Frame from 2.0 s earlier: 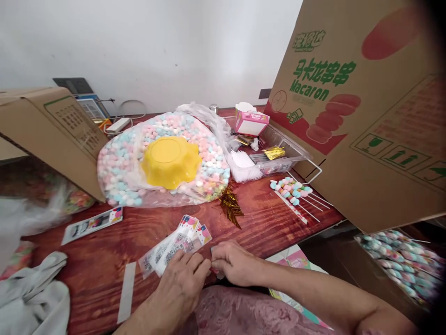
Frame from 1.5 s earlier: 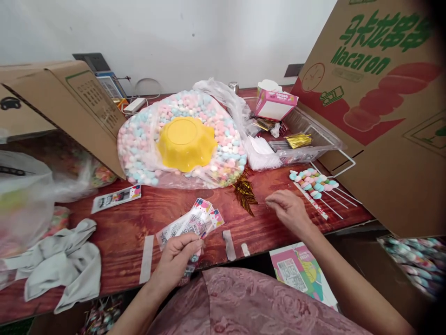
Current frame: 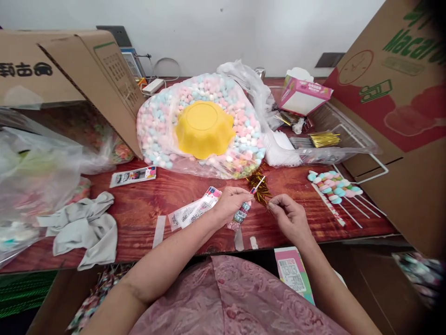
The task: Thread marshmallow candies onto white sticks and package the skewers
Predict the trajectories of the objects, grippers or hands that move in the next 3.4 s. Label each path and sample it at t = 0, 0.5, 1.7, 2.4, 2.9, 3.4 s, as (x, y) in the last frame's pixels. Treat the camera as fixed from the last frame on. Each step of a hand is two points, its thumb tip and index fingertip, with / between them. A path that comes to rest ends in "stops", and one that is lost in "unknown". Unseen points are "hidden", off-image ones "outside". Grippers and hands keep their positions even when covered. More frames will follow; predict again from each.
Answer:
wrapped marshmallow skewer: (241, 213) (250, 209) (229, 212) (208, 229) (205, 245) (213, 235)
gold twist tie: hidden hidden hidden (236, 208) (212, 221) (219, 225)
left hand: (256, 198)/(252, 203) (265, 195)/(263, 197) (239, 197)/(237, 203) (219, 212)/(220, 217) (211, 229)/(214, 236) (219, 232)/(218, 242)
right hand: (271, 205)/(271, 210) (275, 207)/(274, 210) (267, 201)/(264, 192) (238, 213)/(233, 213) (219, 227)/(210, 221) (224, 227)/(217, 222)

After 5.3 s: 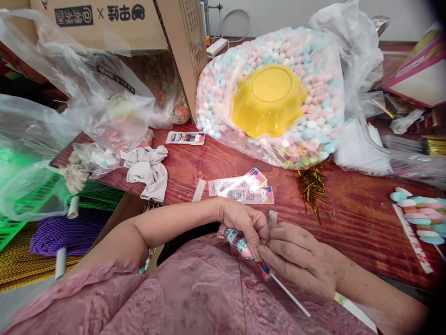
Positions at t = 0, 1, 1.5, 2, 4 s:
wrapped marshmallow skewer: (243, 246) (279, 235) hidden hidden hidden
left hand: (262, 258)/(259, 257) (271, 185)/(277, 173) (243, 208)/(257, 199) (178, 224)/(178, 217) (249, 188)/(246, 190)

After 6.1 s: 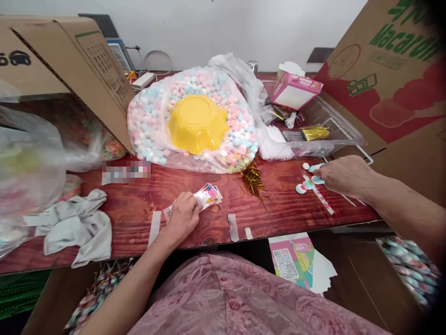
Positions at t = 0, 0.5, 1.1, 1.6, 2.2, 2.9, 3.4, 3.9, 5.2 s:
pastel marshmallow skewer: (311, 183) (282, 187) (234, 192) (219, 198) (223, 198) (223, 200) (215, 206) (208, 200) (211, 214)
clear printed wrapper sleeve: hidden hidden (195, 206) (194, 205) (195, 205) (194, 206) (195, 208) (194, 203) (200, 227)
left hand: (196, 205)/(195, 213) (195, 205)/(198, 209) (197, 204)/(189, 207) (198, 205)/(191, 209) (198, 207)/(194, 211) (199, 206)/(191, 208) (200, 209)/(192, 211) (202, 207)/(197, 197) (223, 226)/(214, 216)

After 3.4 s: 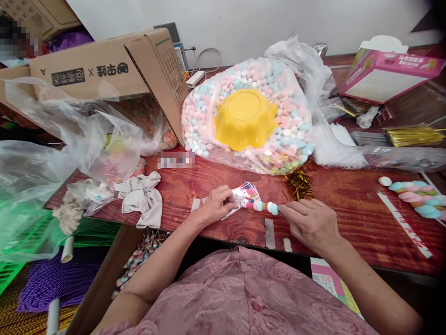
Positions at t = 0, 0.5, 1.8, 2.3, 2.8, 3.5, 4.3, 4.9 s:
pastel marshmallow skewer: (259, 206) (253, 199) (258, 212) (249, 213) (251, 205) (250, 209) (241, 226) (236, 215)
clear printed wrapper sleeve: (233, 203) (233, 198) (237, 222) (237, 225) (235, 225) (234, 225) (222, 234) (233, 219)
left hand: (237, 205)/(230, 206) (242, 204)/(237, 193) (262, 228)/(253, 215) (262, 234)/(252, 218) (257, 234)/(261, 192) (245, 213)/(244, 211) (260, 257)/(248, 237) (244, 233)/(241, 223)
right hand: (290, 208)/(282, 209) (281, 201)/(275, 203) (295, 217)/(285, 218) (277, 215)/(272, 217) (276, 207)/(272, 212) (276, 212)/(273, 218) (262, 226)/(257, 226) (275, 210)/(274, 216)

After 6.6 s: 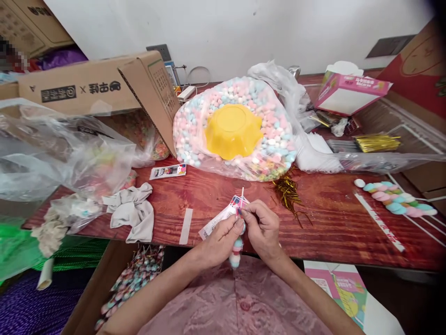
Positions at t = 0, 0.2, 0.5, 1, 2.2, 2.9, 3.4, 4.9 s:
pastel marshmallow skewer: (237, 244) (227, 244) (228, 265) (231, 256) (235, 221) (232, 224) (237, 232) hidden
clear printed wrapper sleeve: (237, 244) (227, 244) (228, 265) (231, 256) hidden hidden hidden hidden
gold twist tie: hidden hidden hidden hidden (255, 214) (244, 221) (247, 223) hidden
left hand: (246, 220)/(241, 234) (244, 220)/(237, 235) (258, 251)/(244, 261) (257, 242)/(248, 251) (244, 215)/(239, 226) (243, 216)/(233, 230) (250, 227)/(243, 241) (255, 237)/(250, 240)
right hand: (245, 211)/(243, 219) (249, 218)/(239, 216) (259, 242)/(253, 244) (268, 244)/(255, 237) (262, 213)/(260, 217) (252, 227)/(252, 214) (251, 233)/(253, 241) (260, 220)/(259, 229)

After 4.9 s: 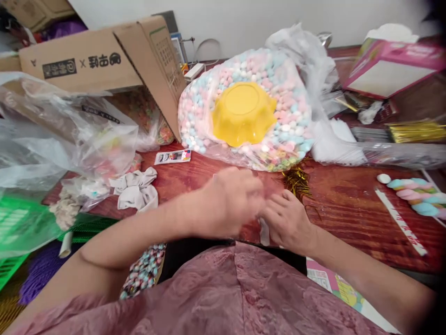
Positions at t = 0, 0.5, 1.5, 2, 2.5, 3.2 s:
pastel marshmallow skewer: hidden (257, 180) (149, 247) hidden hidden hidden
clear printed wrapper sleeve: hidden (258, 176) (149, 247) hidden hidden hidden
stack of printed wrapper sleeves: (226, 193) (226, 193) (226, 193) (234, 201) (230, 191) (232, 193)
left hand: (258, 229)/(252, 232) (251, 188)/(251, 169) (144, 243)/(153, 245) (233, 193)/(221, 190) (223, 198)/(235, 197) (227, 199)/(233, 198)
right hand: (265, 212)/(263, 220) (260, 205)/(257, 213) (230, 234)/(227, 233) (265, 232)/(262, 239) (434, 228)/(434, 223) (444, 206)/outside

